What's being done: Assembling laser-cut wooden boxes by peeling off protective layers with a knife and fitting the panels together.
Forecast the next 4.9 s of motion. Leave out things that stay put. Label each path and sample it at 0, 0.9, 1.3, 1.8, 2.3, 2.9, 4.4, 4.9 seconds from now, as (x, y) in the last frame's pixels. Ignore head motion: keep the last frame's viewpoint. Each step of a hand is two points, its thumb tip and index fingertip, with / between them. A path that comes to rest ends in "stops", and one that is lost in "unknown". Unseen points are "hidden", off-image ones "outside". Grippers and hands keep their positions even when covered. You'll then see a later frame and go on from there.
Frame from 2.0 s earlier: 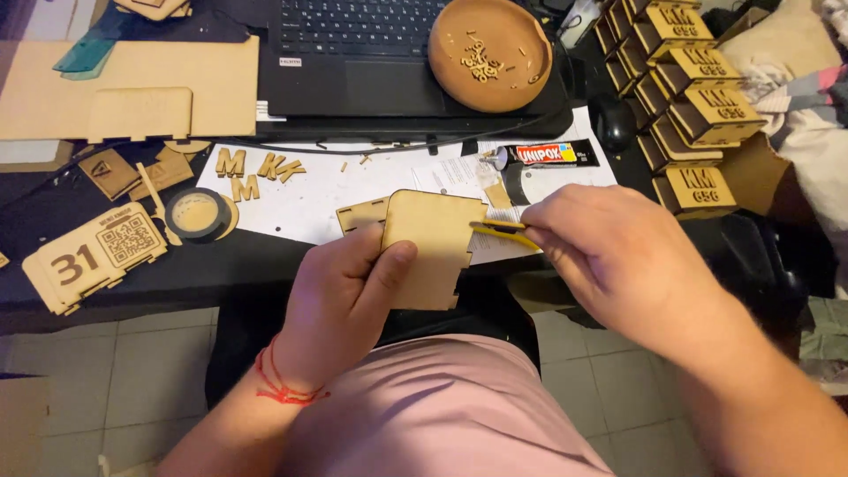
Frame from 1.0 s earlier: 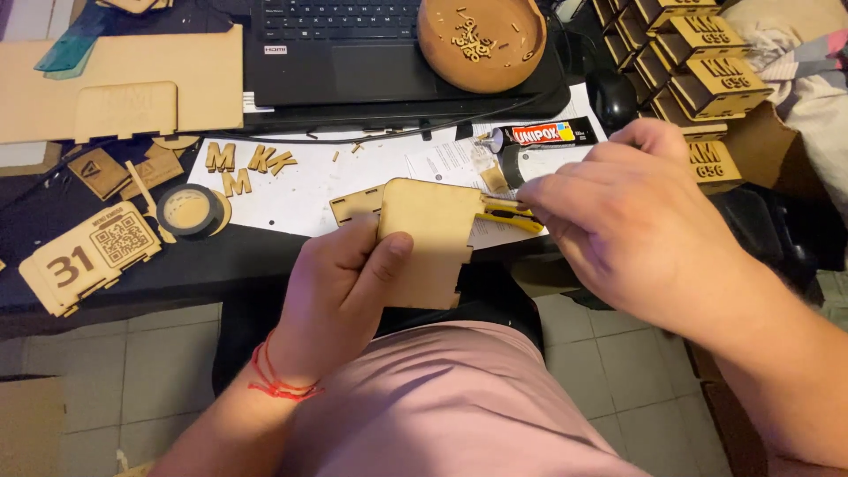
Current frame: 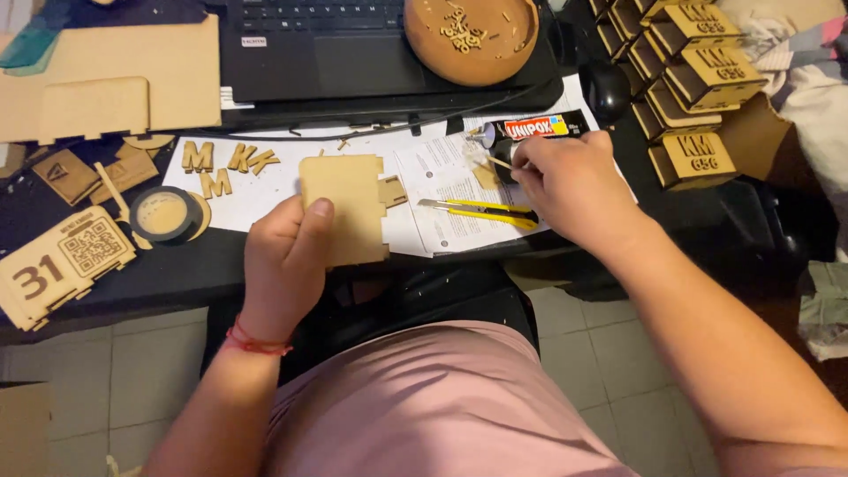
rounded wooden panel with tabs: (344, 209) (347, 218) (346, 219) (348, 219) (347, 220) (348, 221) (385, 223) (388, 218)
thin L-shaped wooden stick: (501, 163) (479, 153) (484, 143) (497, 141) (486, 154) (487, 146) (469, 211) (455, 224)
left hand: (313, 201)/(320, 249) (316, 210)/(326, 248) (318, 212)/(328, 250) (318, 213)/(327, 250) (319, 214)/(326, 251) (319, 215)/(326, 253) (356, 217)/(325, 259) (359, 214)/(326, 260)
right hand: (523, 176)/(518, 163) (495, 163)/(492, 153) (503, 156)/(497, 153) (516, 148)/(508, 143) (503, 160)/(500, 151) (504, 147)/(497, 142) (505, 232)/(496, 237) (482, 238)/(477, 226)

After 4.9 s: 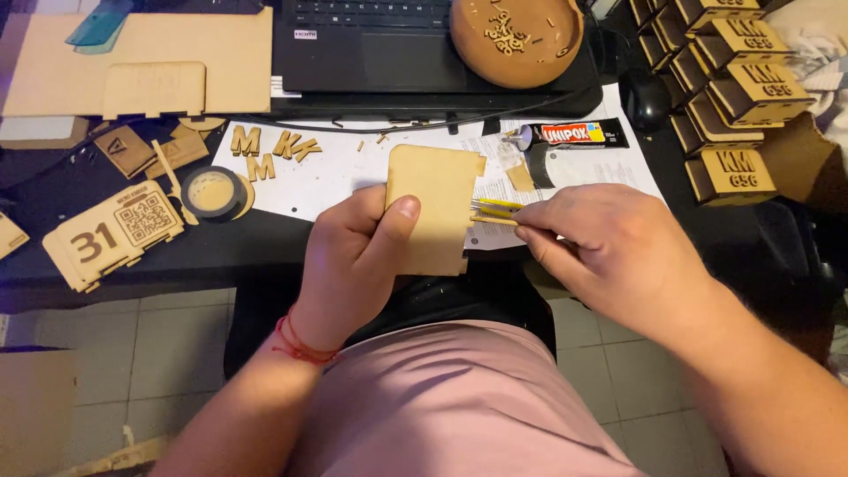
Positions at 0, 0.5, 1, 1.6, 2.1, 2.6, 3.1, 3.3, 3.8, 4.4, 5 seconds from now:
rounded wooden panel with tabs: (432, 209) (437, 209) (442, 208) (446, 211) (444, 213) (445, 208) (446, 211) (452, 215) (460, 220) (466, 226) (465, 226)
thin L-shaped wooden stick: (497, 220) (500, 226) (506, 218) (511, 226) (511, 236) (506, 261) (502, 275) (504, 283) (521, 312) (517, 313) (537, 242)
left hand: (405, 204)/(369, 245) (411, 202)/(374, 244) (417, 200)/(379, 240) (421, 203)/(384, 242) (418, 202)/(385, 243) (418, 198)/(383, 240) (421, 203)/(385, 244) (427, 207)/(390, 247) (433, 210)/(390, 245) (440, 210)/(394, 247) (441, 212)/(396, 252)
right hand: (523, 235)/(518, 223) (526, 236)/(525, 224) (530, 230)/(529, 222) (533, 236)/(532, 231) (536, 242)/(534, 234) (532, 269)/(527, 262) (522, 284)/(538, 301) (524, 292)/(525, 310) (535, 318)/(536, 337) (533, 317)/(536, 336) (548, 266)/(554, 260)

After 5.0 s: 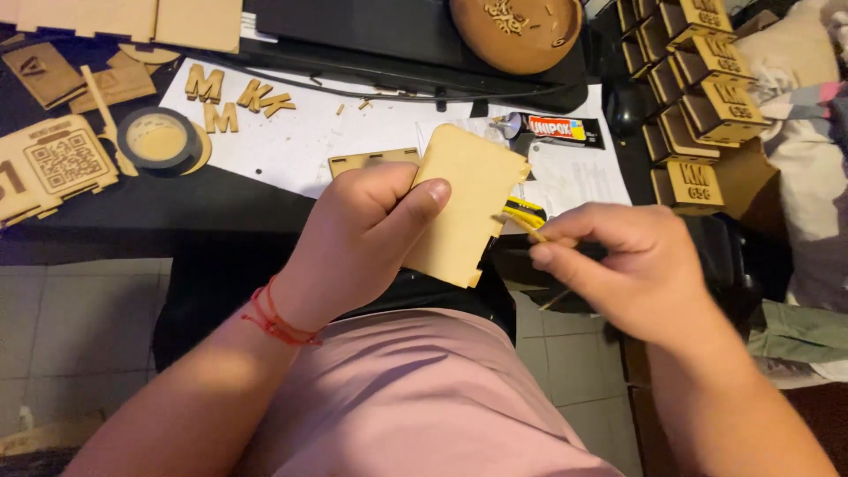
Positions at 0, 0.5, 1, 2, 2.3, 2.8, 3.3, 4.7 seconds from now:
rounded wooden panel with tabs: (462, 204) (460, 202) (461, 204) (461, 211) (461, 212) (459, 217) (393, 182) (384, 185)
thin L-shaped wooden stick: (527, 229) (511, 227) (517, 235) (538, 198) (546, 183) (555, 168) (522, 157) (516, 130)
left hand: (438, 186)/(385, 226) (437, 183)/(382, 226) (441, 187)/(384, 232) (443, 194)/(385, 237) (443, 197)/(386, 238) (439, 200)/(383, 241) (367, 165)/(360, 212) (356, 170)/(358, 208)
right hand: (537, 255)/(543, 249) (527, 236)/(534, 233) (542, 248)/(539, 235) (565, 208)/(563, 203) (564, 201)/(563, 195) (573, 181)/(571, 177) (539, 171)/(537, 164) (526, 146)/(520, 149)

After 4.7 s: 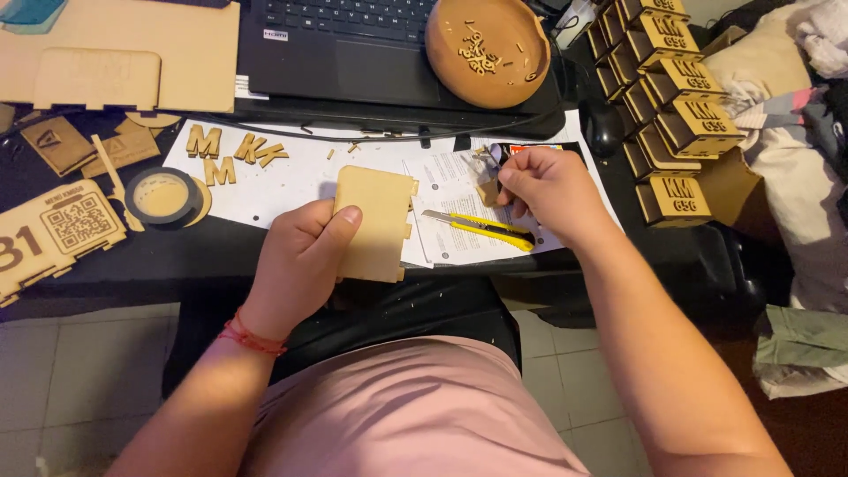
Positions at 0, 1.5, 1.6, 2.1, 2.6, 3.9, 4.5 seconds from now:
rounded wooden panel with tabs: (372, 223) (426, 231) (427, 232) (427, 235) stops
thin L-shaped wooden stick: (494, 162) (468, 322) (475, 318) (478, 312) (477, 303) (459, 308) (480, 291)
left hand: (344, 211)/(348, 245) (394, 209)/(389, 260) (395, 209)/(391, 260) (397, 213)/(389, 265) (402, 219)/(364, 262) (403, 220)/(356, 259) (405, 225)/(356, 265)
right hand: (505, 176)/(500, 179) (488, 331)/(482, 343) (491, 326)/(482, 341) (496, 321)/(486, 327) (499, 321)/(500, 317) (485, 316)/(479, 314) (509, 287)/(507, 288)

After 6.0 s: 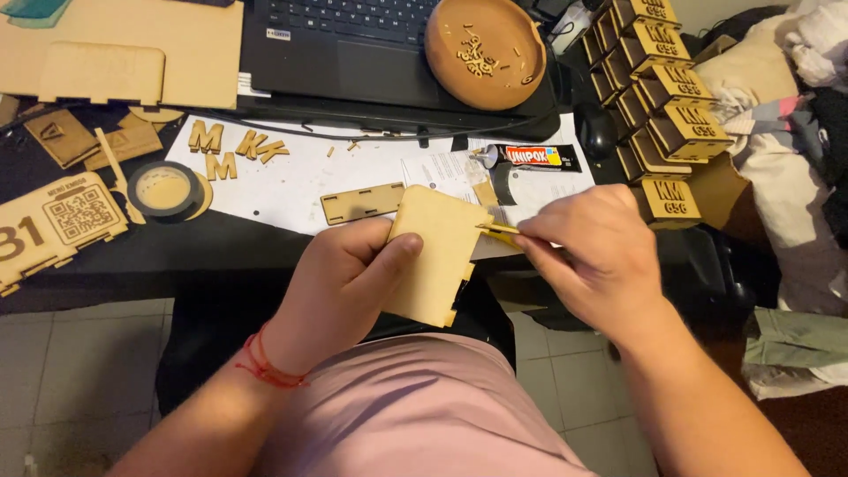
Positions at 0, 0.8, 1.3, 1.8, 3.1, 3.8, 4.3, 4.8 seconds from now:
rounded wooden panel with tabs: (431, 254) (428, 257) (415, 250) (324, 211) (369, 173) stops
thin L-shaped wooden stick: (501, 229) (493, 253) (564, 186) (503, 184) hidden hidden hidden hidden
left hand: (411, 239)/(364, 279) (399, 232)/(397, 277) (394, 238)/(377, 271) (306, 231)/(317, 238) (327, 173)/(325, 172) (325, 181)/(324, 177) stops
right hand: (523, 231)/(525, 232) (516, 255)/(515, 254) (576, 200)/(578, 204) (533, 189)/(525, 182) (388, 164)/(388, 176) stops

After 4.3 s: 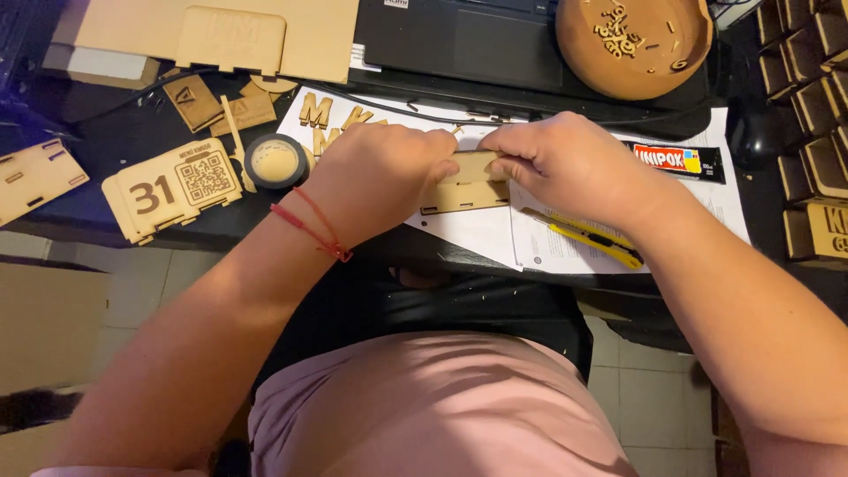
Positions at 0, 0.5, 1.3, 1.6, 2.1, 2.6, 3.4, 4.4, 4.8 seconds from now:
rounded wooden panel with tabs: (469, 166) (465, 165) (469, 170) (470, 168) (470, 171) (469, 157) (534, 244) (604, 314) (660, 332)
narrow slotted wooden base plate: (465, 195) (465, 195) (465, 195) (465, 195) (465, 195) (466, 188) (552, 193) (602, 256) (647, 260)
left hand: (431, 172)/(430, 162) (426, 172)/(425, 161) (427, 184)/(439, 168) (419, 181)/(435, 169) (418, 175)/(430, 178) (426, 169)/(424, 168) (540, 260)/(548, 149) (612, 305)/(592, 225) (615, 308)/(628, 226)
right hand: (496, 160)/(493, 169) (494, 159)/(490, 166) (486, 166)/(485, 167) (483, 167)/(482, 167) (482, 170)/(483, 165) (558, 163)/(552, 129) (541, 331)/(588, 170) (668, 463)/(615, 241) outside/(717, 256)

